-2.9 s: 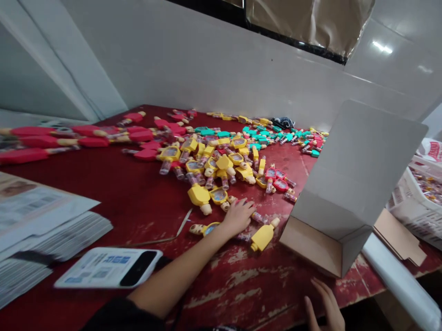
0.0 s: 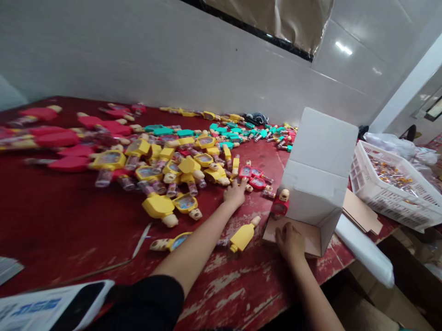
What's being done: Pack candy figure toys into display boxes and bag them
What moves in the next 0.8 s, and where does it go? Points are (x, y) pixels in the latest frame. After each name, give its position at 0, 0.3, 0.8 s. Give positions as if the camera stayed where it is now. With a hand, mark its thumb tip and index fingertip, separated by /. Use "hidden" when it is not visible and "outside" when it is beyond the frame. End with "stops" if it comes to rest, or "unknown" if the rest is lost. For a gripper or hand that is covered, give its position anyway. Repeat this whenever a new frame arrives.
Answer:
red candy figure toy: (245, 173) (240, 179) (293, 220)
left hand: (250, 189)/(247, 180) (234, 205)/(241, 201) (270, 215)/(269, 203)
right hand: (279, 229)/(283, 232) (279, 226)/(280, 228) (305, 216)/(305, 222)

